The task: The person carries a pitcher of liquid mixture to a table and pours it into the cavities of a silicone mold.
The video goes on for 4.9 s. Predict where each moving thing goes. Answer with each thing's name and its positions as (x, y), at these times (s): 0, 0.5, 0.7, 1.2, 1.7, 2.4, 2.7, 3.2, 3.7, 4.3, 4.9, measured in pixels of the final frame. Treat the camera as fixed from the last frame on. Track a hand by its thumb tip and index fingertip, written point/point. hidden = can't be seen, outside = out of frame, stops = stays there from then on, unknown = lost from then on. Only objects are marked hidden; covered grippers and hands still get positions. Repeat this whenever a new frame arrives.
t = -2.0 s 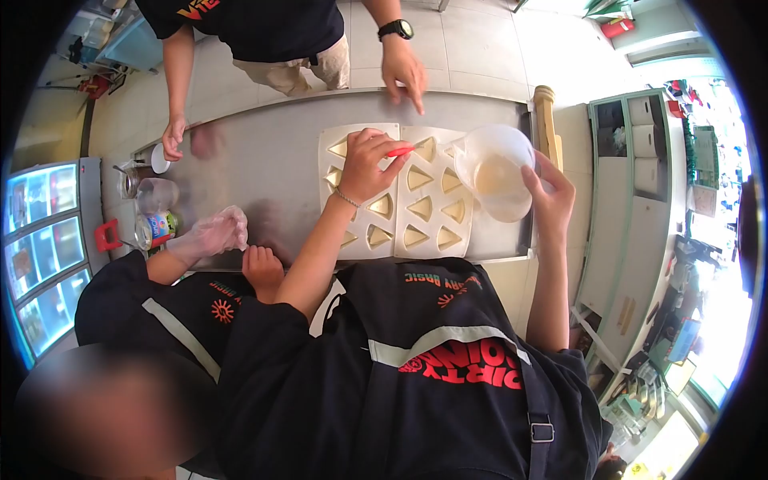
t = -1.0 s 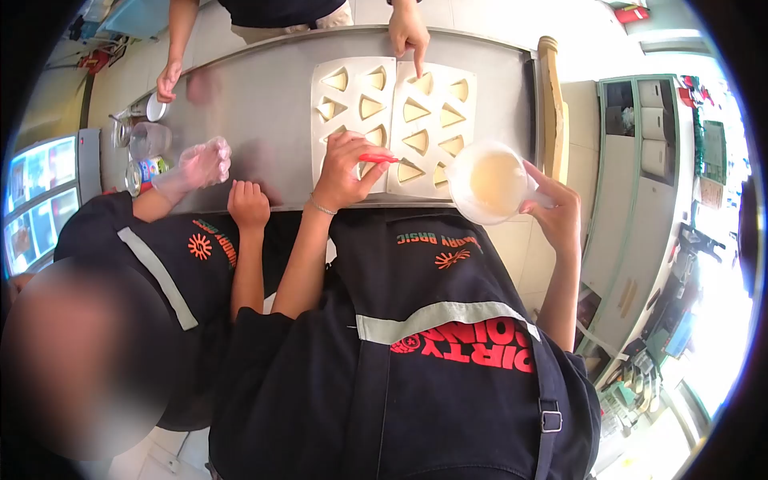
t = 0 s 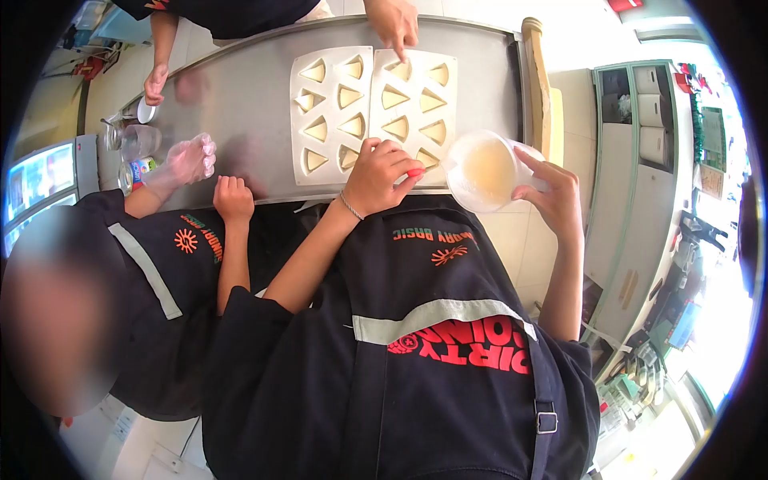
clear plastic pitcher: (486, 172) (485, 176) (485, 174) (484, 174) (481, 174) (479, 174) (479, 174) (479, 177) (480, 177) (486, 171) (515, 154)
small red-handled spatula: (416, 173) (420, 198) (419, 196) (419, 195) (419, 195) (418, 196) (418, 196) (414, 196) (412, 197) (404, 190) (386, 188)
left hand: (419, 176)/(419, 171) (415, 199)/(426, 188) (415, 197)/(425, 186) (417, 195)/(423, 182) (412, 197)/(424, 183) (414, 195)/(423, 185) (413, 195)/(424, 185) (412, 196)/(419, 186) (413, 197)/(418, 187) (407, 187)/(411, 175) (395, 186)/(397, 176)
right hand: (507, 197)/(518, 151) (502, 198)/(511, 150) (502, 199)/(509, 152) (498, 194)/(507, 150) (492, 194)/(501, 148) (490, 193)/(499, 150) (491, 195)/(499, 150) (490, 196)/(499, 149) (491, 196)/(502, 150) (505, 187)/(514, 143) (552, 178)/(556, 138)

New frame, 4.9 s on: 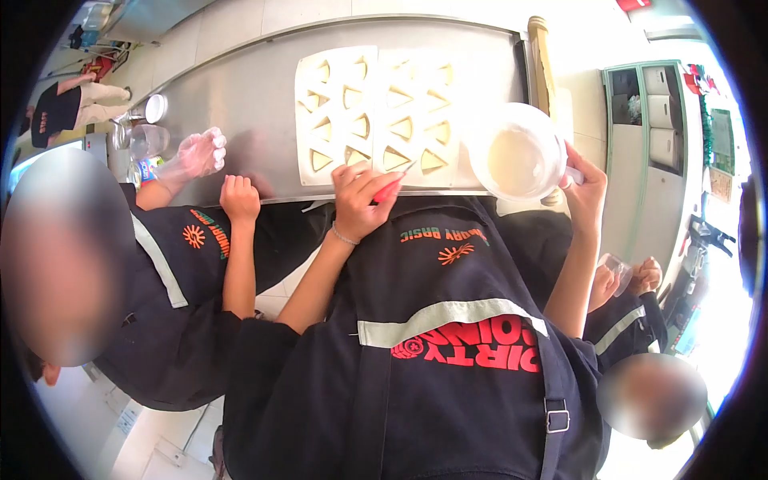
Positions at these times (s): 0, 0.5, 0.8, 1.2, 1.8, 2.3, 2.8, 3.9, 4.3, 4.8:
clear plastic pitcher: (517, 154) (486, 158) (465, 166) (457, 168) (447, 165) (439, 164) (437, 165) (445, 166) (461, 161) (504, 134)
small red-handled spatula: (389, 187) (377, 183) (382, 193) (380, 190) (383, 191) (382, 191) (381, 192) (374, 195) (372, 194) (371, 190)
left hand: (397, 186)/(399, 176) (382, 184)/(383, 175) (387, 190)/(388, 181) (384, 187)/(385, 180) (384, 187)/(385, 179) (383, 188)/(386, 179) (382, 188)/(385, 179) (377, 191)/(378, 182) stops
right hand: (554, 178)/(559, 137) (511, 178)/(518, 130) (492, 185)/(501, 137) (483, 185)/(489, 136) (465, 183)/(470, 135) (454, 182)/(460, 134) (452, 183)/(460, 135) (462, 182)/(471, 136) (484, 177)/(495, 131) (534, 149)/(549, 114)

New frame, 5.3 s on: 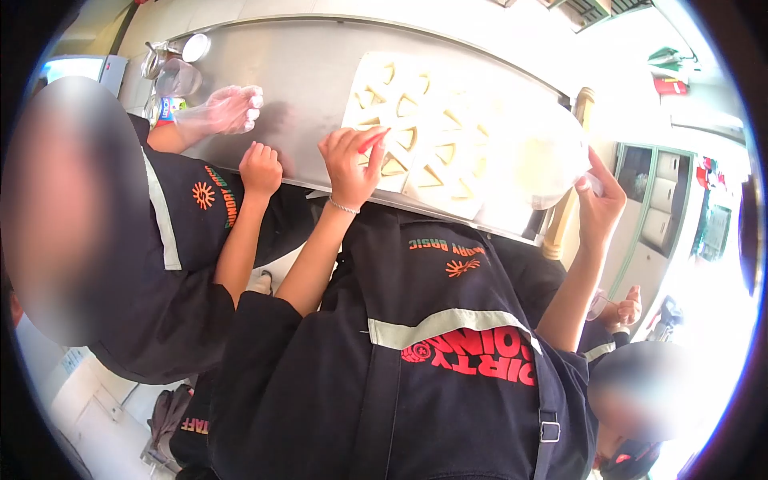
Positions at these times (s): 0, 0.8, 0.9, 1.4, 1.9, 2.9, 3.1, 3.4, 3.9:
clear plastic pitcher: (546, 156) (507, 52) (501, 46) (480, 46) (471, 56) (469, 62) (468, 61) (468, 62) (483, 61)
small red-handled spatula: (372, 140) (407, 87) (415, 82) (417, 77) (400, 91) (401, 90) (399, 89) (392, 86) (393, 86)
left hand: (385, 141)/(386, 132) (406, 88)/(410, 83) (412, 85)/(416, 79) (415, 82)/(416, 80) (391, 92)/(409, 83) (393, 91)/(410, 82) (392, 91)/(409, 82) (387, 89)/(405, 78) (392, 88)/(404, 78)
right hand: (572, 172)/(587, 145) (543, 54)/(539, 28) (533, 47)/(527, 22) (501, 42)/(492, 16) (489, 56)/(484, 31) (487, 64)/(483, 38) (487, 63)/(483, 38) (486, 63)/(482, 37) (508, 60)/(504, 37)

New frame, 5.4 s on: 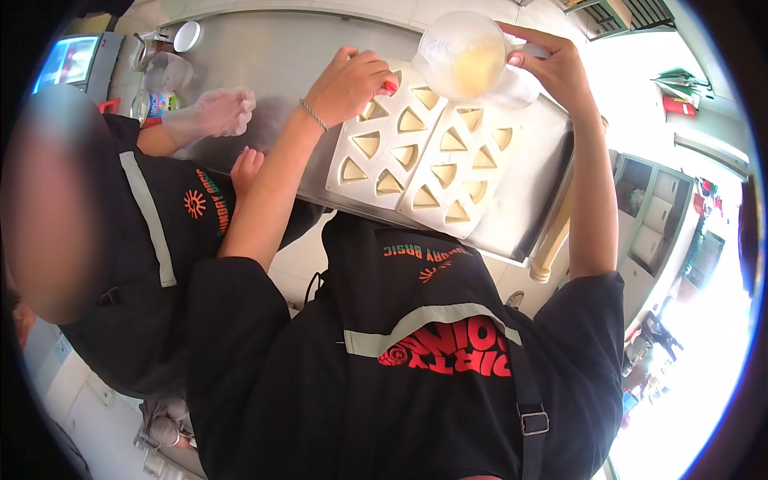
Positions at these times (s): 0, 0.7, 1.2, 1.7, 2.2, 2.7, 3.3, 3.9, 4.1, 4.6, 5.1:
clear plastic pitcher: (468, 58) (443, 67) (438, 68) (434, 68) (434, 68) (434, 70) (437, 70) (439, 66) (433, 65) (448, 63) (450, 105)
small red-handled spatula: (390, 85) (370, 102) (370, 99) (369, 100) (369, 100) (368, 101) (366, 98) (361, 99) (352, 99) (319, 125) (325, 125)
left hand: (382, 86)/(387, 85) (360, 96)/(379, 92) (360, 93)/(378, 90) (361, 94)/(378, 90) (361, 95)/(379, 90) (360, 96)/(378, 90) (356, 97)/(374, 89) (355, 99)/(371, 89) (351, 99)/(363, 89) (327, 120)/(328, 113) (332, 124)/(334, 117)
right hand: (500, 58)/(497, 29) (466, 66)/(466, 36) (457, 68)/(460, 37) (451, 70)/(456, 37) (451, 72)/(455, 40) (451, 73)/(456, 41) (454, 71)/(459, 41) (457, 67)/(463, 33) (449, 69)/(457, 38) (475, 63)/(479, 36) (475, 113)/(489, 76)

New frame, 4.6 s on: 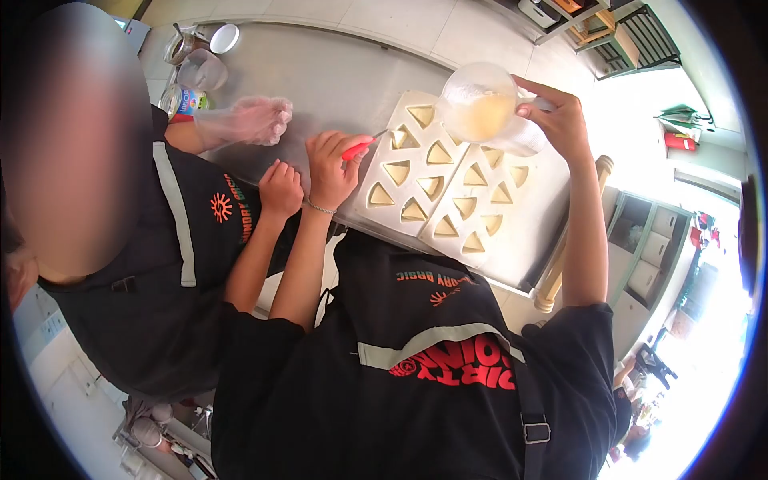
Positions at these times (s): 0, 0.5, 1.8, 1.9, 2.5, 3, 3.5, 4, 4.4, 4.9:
clear plastic pitcher: (485, 106) (485, 144) (454, 144) (453, 143) (456, 146) (473, 149) (515, 147) (518, 151) (510, 156) (501, 165)
small red-handled spatula: (359, 149) (364, 149) (367, 150) (367, 150) (372, 153) (373, 156) (380, 152) (382, 152) (384, 157) (382, 166)
left hand: (367, 145)/(369, 138) (371, 150)/(374, 143) (374, 150)/(376, 141) (373, 150)/(376, 142) (377, 153)/(382, 145) (378, 155)/(383, 148) (384, 153)/(388, 152) (384, 152)/(389, 151) (383, 157)/(392, 153) (384, 165)/(393, 158)
right hand: (509, 108)/(513, 82) (508, 154)/(520, 121) (463, 157)/(486, 121) (461, 158)/(485, 123) (466, 161)/(488, 126) (493, 160)/(513, 129) (550, 154)/(567, 127) (552, 158)/(569, 131) (540, 167)/(559, 138) (527, 178)/(548, 145)

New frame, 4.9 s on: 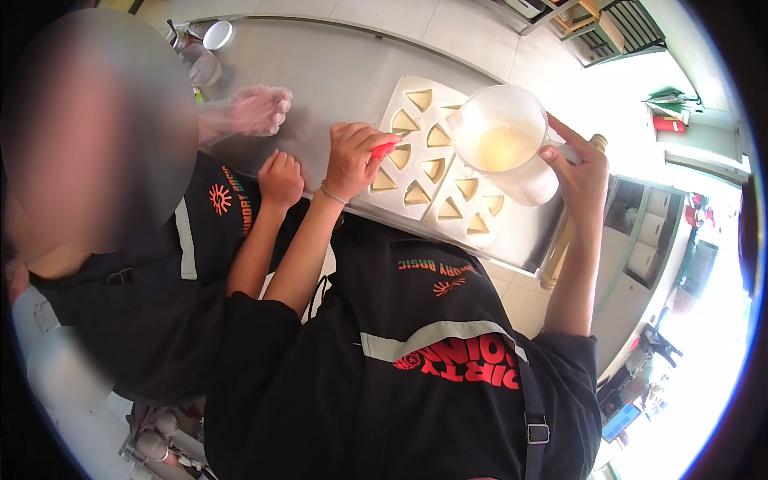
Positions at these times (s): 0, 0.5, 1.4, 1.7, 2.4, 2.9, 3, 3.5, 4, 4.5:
clear plastic pitcher: (504, 137) (514, 148) (495, 151) (491, 151) (490, 150) (491, 151) (491, 151) (493, 151) (500, 150) (503, 145)
small red-handled spatula: (385, 148) (414, 144) (416, 154) (417, 154) (417, 154) (417, 155) (417, 155) (414, 158) (414, 157) (415, 150)
left hand: (387, 146)/(396, 139) (421, 147)/(423, 144) (413, 154)/(428, 147) (410, 155)/(428, 147) unknown
right hand: (531, 147)/(547, 117) (537, 160)/(553, 131) (508, 165)/(527, 132) (503, 166)/(523, 131) (502, 165)/(522, 129) (503, 165)/(524, 130) (504, 166)/(525, 131) (506, 166)/(526, 133) (514, 163)/(533, 135) (519, 160)/(541, 129)

